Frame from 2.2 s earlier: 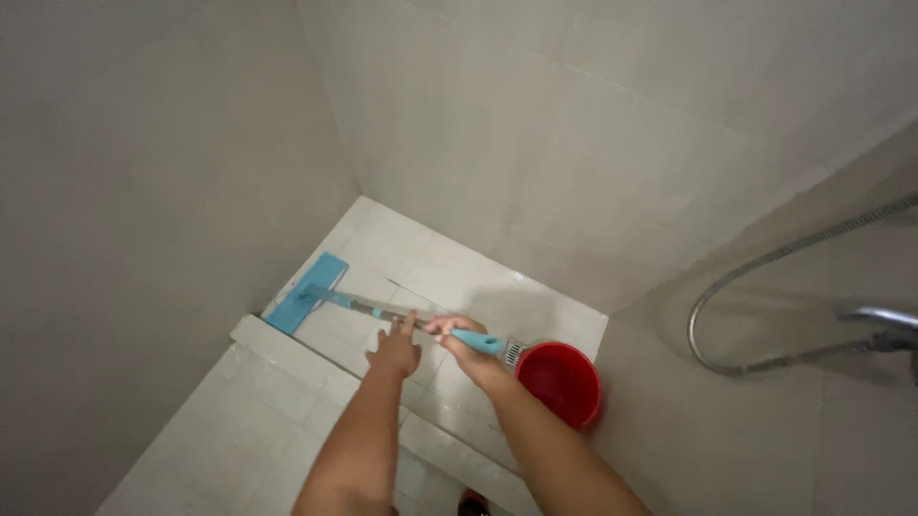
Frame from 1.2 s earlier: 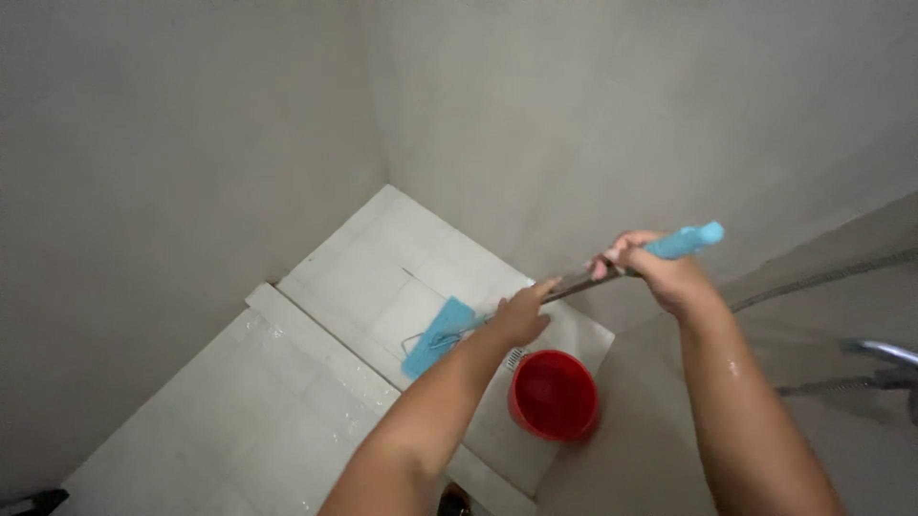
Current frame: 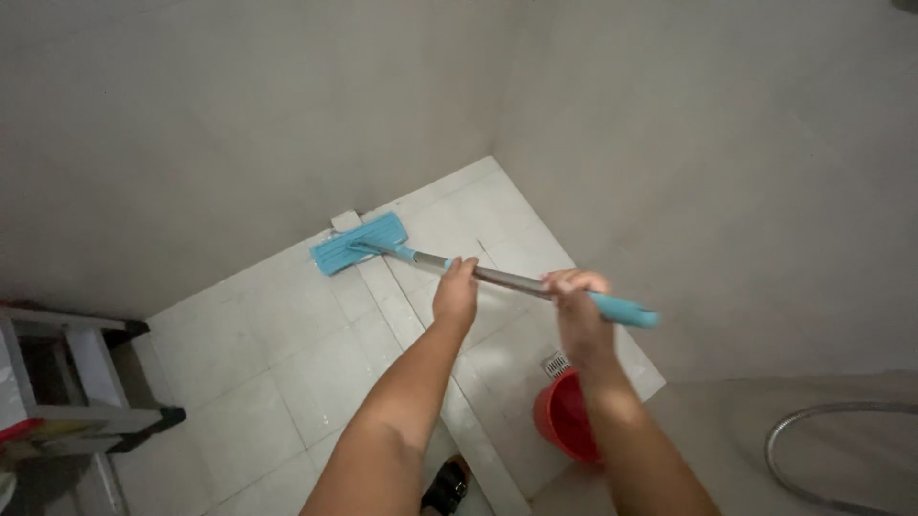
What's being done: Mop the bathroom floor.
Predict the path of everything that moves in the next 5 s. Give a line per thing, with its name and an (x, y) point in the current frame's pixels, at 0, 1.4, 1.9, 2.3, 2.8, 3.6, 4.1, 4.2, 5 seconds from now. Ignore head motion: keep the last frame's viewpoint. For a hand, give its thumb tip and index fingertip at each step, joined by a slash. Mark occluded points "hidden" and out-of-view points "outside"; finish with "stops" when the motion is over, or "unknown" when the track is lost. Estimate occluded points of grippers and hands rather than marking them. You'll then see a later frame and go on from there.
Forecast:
blue flat mop with metal handle: (438, 262) (379, 244) (422, 241) (466, 258) (539, 339) outside outside outside (532, 362)
left hand: (470, 280)/(474, 260) (422, 265)/(420, 257) (467, 259)/(463, 250) (504, 280)/(498, 274) (566, 361)/(564, 347) outside outside outside (541, 391)/(548, 366)
right hand: (567, 285)/(568, 296) (464, 260)/(468, 270) (525, 245)/(531, 255) (574, 295)/(583, 308) (694, 428)/(709, 441) outside outside outside (652, 482)/(660, 496)

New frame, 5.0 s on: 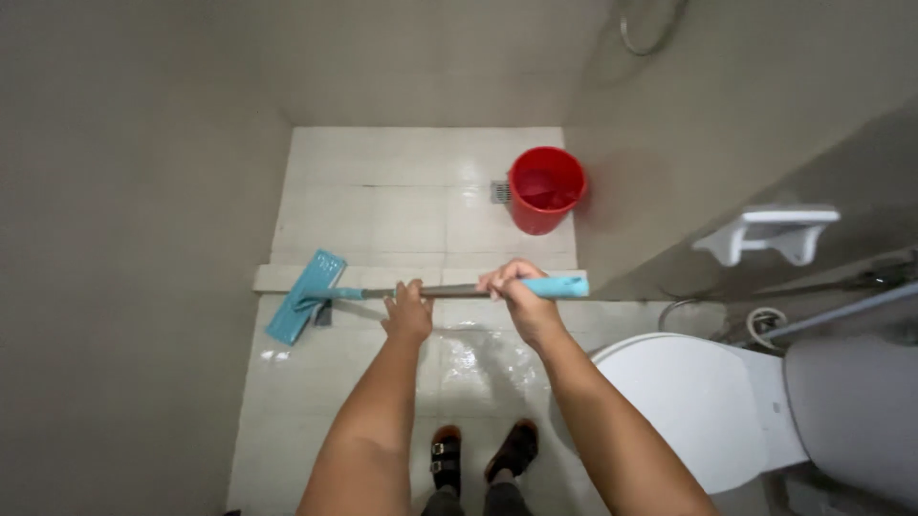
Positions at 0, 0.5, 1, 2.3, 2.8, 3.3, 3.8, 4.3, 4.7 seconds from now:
blue flat mop with metal handle: (384, 294) (332, 296) (454, 282) (850, 306) (655, 328) (445, 353) (369, 379) (433, 386) (394, 384)
left hand: (430, 301)/(419, 281) (378, 313)/(373, 290) (509, 285)/(495, 264) (803, 313)/(789, 295) (712, 314)/(697, 299) (488, 351)/(472, 332) (425, 374)/(403, 356) (473, 342)/(472, 340) (449, 326)/(444, 313)
right hand: (502, 282)/(510, 285) (418, 287)/(425, 289) (596, 261)/(605, 264) outside outside (560, 324)/(564, 324) (442, 362)/(449, 366) (544, 313)/(566, 319) (546, 215)/(570, 228)

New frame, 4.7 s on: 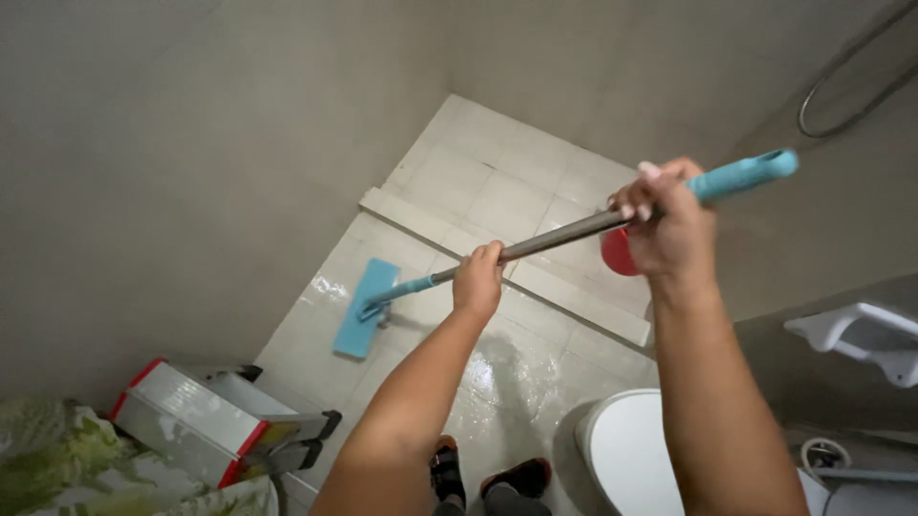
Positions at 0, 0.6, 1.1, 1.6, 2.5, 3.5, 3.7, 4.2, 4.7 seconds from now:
blue flat mop with metal handle: (449, 274) (433, 296) (391, 281) (314, 258) (534, 289) (401, 269) (349, 250) (357, 253) (508, 299)
left hand: (499, 264)/(500, 252) (470, 292)/(470, 285) (432, 278)/(429, 271) (362, 281)/(355, 261) (589, 301)/(576, 267) (437, 285)/(440, 279) (383, 271)/(386, 266) (394, 271)/(397, 263) (554, 319)/(553, 297)
right hand: (646, 170)/(660, 188) (559, 227)/(574, 236) (482, 237)/(493, 245) (366, 251)/(376, 258) (691, 235)/(703, 241) (499, 281)/(507, 283) (424, 273)/(433, 275) (447, 262)/(455, 265) (674, 311)/(681, 310)

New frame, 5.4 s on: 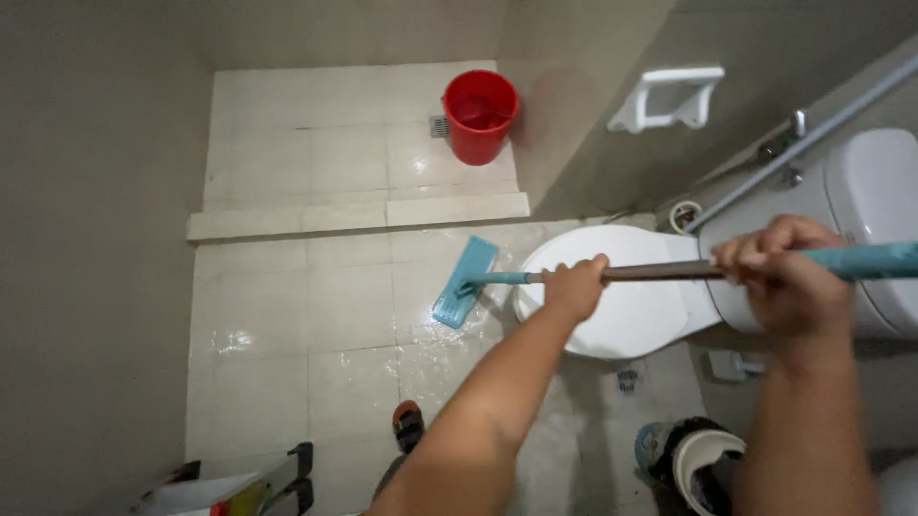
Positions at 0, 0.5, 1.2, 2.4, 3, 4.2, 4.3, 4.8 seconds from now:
blue flat mop with metal handle: (538, 278) (398, 289) (211, 300) (570, 351) (410, 293) (362, 276) (396, 277) (514, 297)
left hand: (605, 277)/(601, 272) (463, 285)/(456, 278) (280, 304)/(277, 298) (623, 356)/(615, 350) (456, 277)/(459, 281) (433, 279)/(429, 271) (469, 281)/(462, 271) (559, 318)/(555, 313)
right hand: (763, 253)/(779, 272) (550, 263)/(560, 260) (315, 289)/(322, 284) (818, 395)/(828, 426) (557, 290)/(566, 289) (504, 253)/(510, 254) (548, 256)/(557, 258) (694, 345)/(703, 366)

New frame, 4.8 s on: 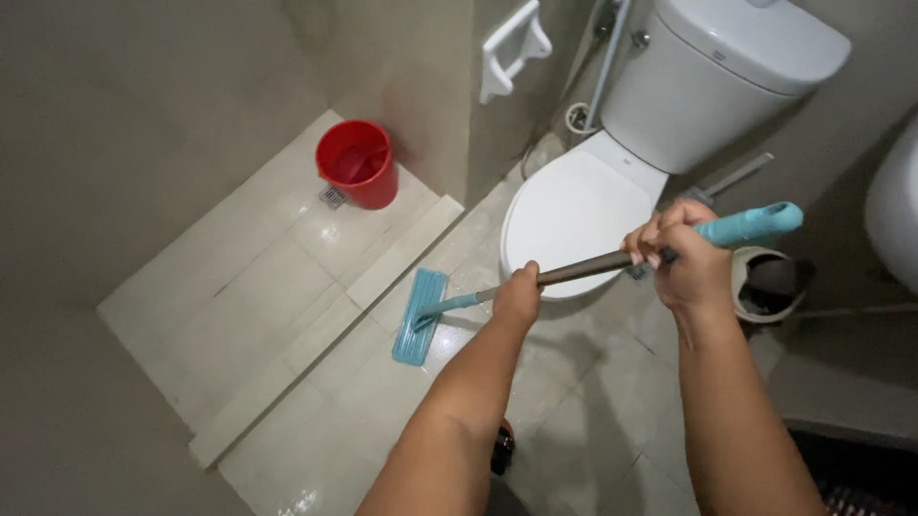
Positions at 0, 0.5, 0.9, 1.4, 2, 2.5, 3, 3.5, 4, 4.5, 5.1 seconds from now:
blue flat mop with metal handle: (491, 294) (458, 318) (426, 384) (447, 475) outside outside (391, 416) (411, 415) outside outside outside
left hand: (539, 281)/(533, 278) (518, 324)/(513, 317) (491, 405)/(487, 392) (500, 496)/(501, 478) outside outside (442, 442)/(448, 431) (449, 472)/(466, 461) outside outside outside
right hand: (656, 232)/(676, 244) (629, 291)/(640, 302) (606, 459)/(615, 472) outside outside outside outside outside outside outside outside

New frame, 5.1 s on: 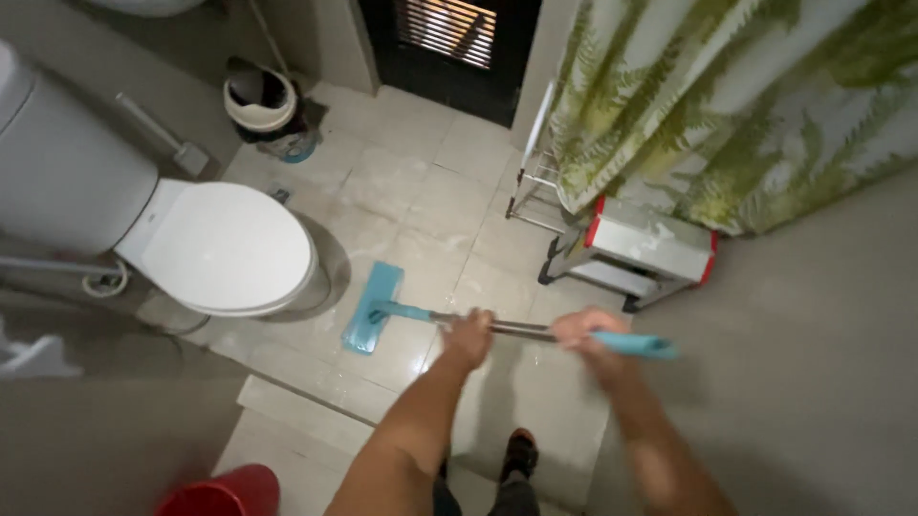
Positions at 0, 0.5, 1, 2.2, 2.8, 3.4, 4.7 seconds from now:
blue flat mop with metal handle: (445, 318) (557, 378) (618, 406) (460, 304) (502, 298) (381, 214) (428, 124)
left hand: (488, 331)/(490, 324) (618, 405)/(619, 396) (674, 443)/(672, 437) (505, 323)/(506, 310) (553, 322)/(555, 308) (424, 229)/(425, 223) (466, 159)/(442, 131)
right hand: (578, 340)/(582, 340) (800, 436)/(795, 457) outside (568, 342)/(568, 344) (628, 331)/(637, 335) (459, 219)/(466, 217) (480, 116)/(485, 113)

